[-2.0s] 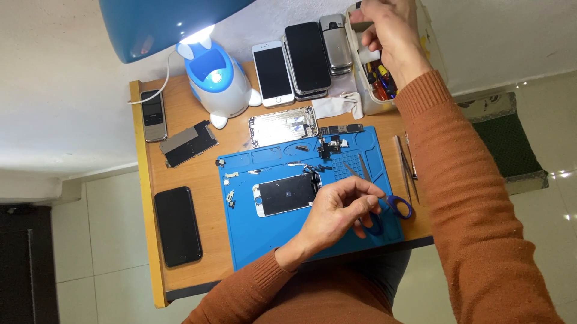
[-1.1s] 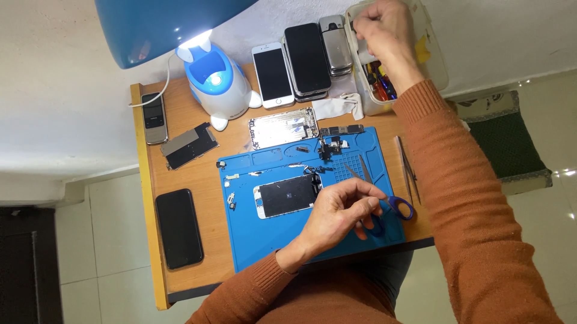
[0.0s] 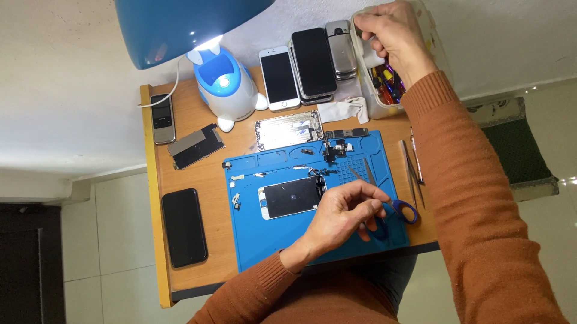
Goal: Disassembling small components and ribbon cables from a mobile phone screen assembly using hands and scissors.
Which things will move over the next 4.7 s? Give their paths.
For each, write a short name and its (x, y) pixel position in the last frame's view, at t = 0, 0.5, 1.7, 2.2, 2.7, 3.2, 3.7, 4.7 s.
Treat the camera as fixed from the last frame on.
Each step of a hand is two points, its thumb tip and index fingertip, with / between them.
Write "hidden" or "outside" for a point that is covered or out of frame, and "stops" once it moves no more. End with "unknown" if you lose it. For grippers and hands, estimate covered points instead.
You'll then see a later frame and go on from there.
small beige tape piece: hidden hidden hidden (389, 43) (380, 151) (374, 150) (367, 149) (367, 149)
left hand: (379, 203)/(387, 201) (379, 202)/(387, 200) (379, 201)/(387, 200) (379, 205)/(388, 204) (401, 262)/(407, 264) (355, 274)/(366, 273) (303, 259)/(309, 256) (262, 249)/(266, 243)
right hand: (354, 20)/(356, 21) (358, 23)/(361, 27) (373, 15)/(380, 22) (397, 44)/(398, 48) (384, 150)/(386, 150) (376, 153)/(374, 145) (389, 153)/(388, 154) (348, 179)/(349, 175)

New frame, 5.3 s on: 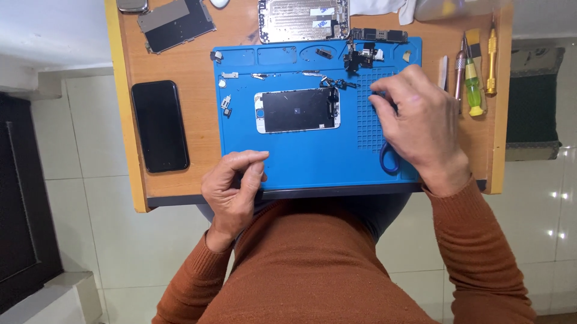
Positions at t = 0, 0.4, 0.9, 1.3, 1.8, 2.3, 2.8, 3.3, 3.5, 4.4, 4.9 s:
thin black ribbon cable with connectors: (326, 82) (326, 82) (326, 82) (326, 82) (326, 82) (326, 82) (326, 82) (326, 82) (329, 83) (329, 76) (298, 47)
short black flex cable: (344, 85) (342, 84) (350, 81) (352, 88) (363, 85) hidden hidden hidden hidden hidden hidden
left hand: (259, 162)/(266, 157) (263, 162)/(268, 156) (263, 163)/(270, 157) (275, 151)/(282, 139) (271, 143)/(278, 137) (261, 140)/(267, 133) (261, 140)/(268, 134) (287, 147)/(294, 139) (285, 146)/(292, 138) (281, 144)/(288, 136) (286, 61)/(273, 42)
right hand: (370, 94)/(375, 92) (351, 79)/(353, 82) (356, 85)/(355, 86) (356, 93)/(352, 98) (372, 89)/(372, 88) (343, 98)/(344, 91) (345, 91)/(346, 93) (341, 94)/(339, 88) (341, 91)/(340, 89) (340, 71)/(336, 72) (305, 40)/(303, 39)

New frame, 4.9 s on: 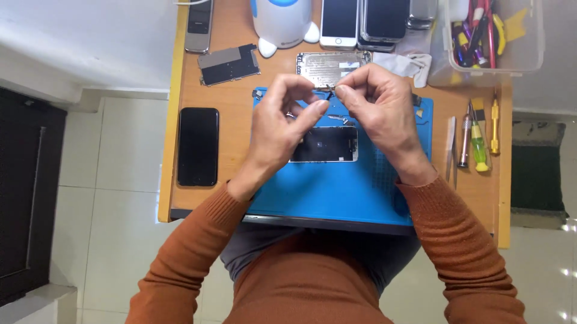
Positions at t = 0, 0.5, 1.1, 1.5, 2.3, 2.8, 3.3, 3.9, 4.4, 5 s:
thin black ribbon cable with connectors: (329, 93) (322, 85) (321, 87) (320, 89) (321, 95) (321, 92) (323, 96) (323, 94) (316, 98) (322, 99)
left hand: (321, 101)/(311, 86) (323, 90)/(323, 83) (322, 93)/(321, 68) (319, 91)/(320, 68) (311, 87)/(325, 75) (319, 91)/(319, 88) (320, 101)/(322, 95) (321, 102)/(323, 96) (309, 94)/(312, 95) (315, 99)/(319, 103)
right hand: (337, 87)/(335, 87) (329, 85)/(325, 86) (332, 91)/(325, 88) (332, 92)/(325, 85) (331, 96)/(328, 98) (327, 97)/(324, 98) (330, 100)/(322, 101) (330, 101)/(322, 98) (329, 97)/(326, 90) (329, 100)/(325, 98)

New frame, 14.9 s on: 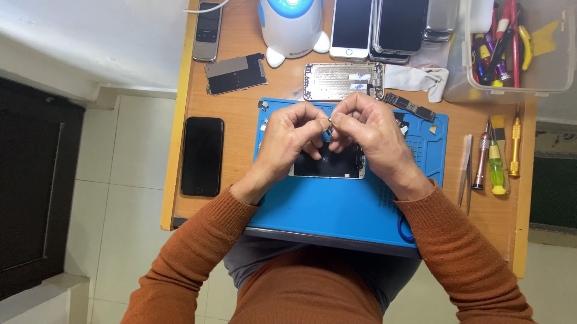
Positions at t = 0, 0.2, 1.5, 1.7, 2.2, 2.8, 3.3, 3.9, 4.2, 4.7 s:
blue-handled scissors: (406, 225) (406, 225) (406, 225) (406, 225) (406, 225) (406, 225) (406, 225) (406, 225) (412, 195) (384, 200)
thin black ribbon cable with connectors: (329, 130) (329, 129) (329, 114) (331, 116) (323, 125) (318, 124) (321, 130) (326, 139) (329, 143) (343, 155)
left hand: (328, 121)/(330, 123) (328, 121)/(330, 123) (327, 123)/(330, 111) (325, 124)/(331, 110) (324, 117)/(325, 114) (316, 118)/(316, 121) (320, 123)/(318, 128) (327, 131)/(325, 135) (329, 134)/(329, 137) (344, 146)/(344, 149)
right hand: (332, 116)/(332, 118) (334, 114)/(332, 117) (336, 117)/(329, 110) (337, 113)/(330, 111) (334, 112)/(332, 111) (401, 210)/(416, 191) (393, 213)/(420, 195) (406, 220)/(434, 194) (412, 223)/(434, 193) (379, 226)/(381, 192)

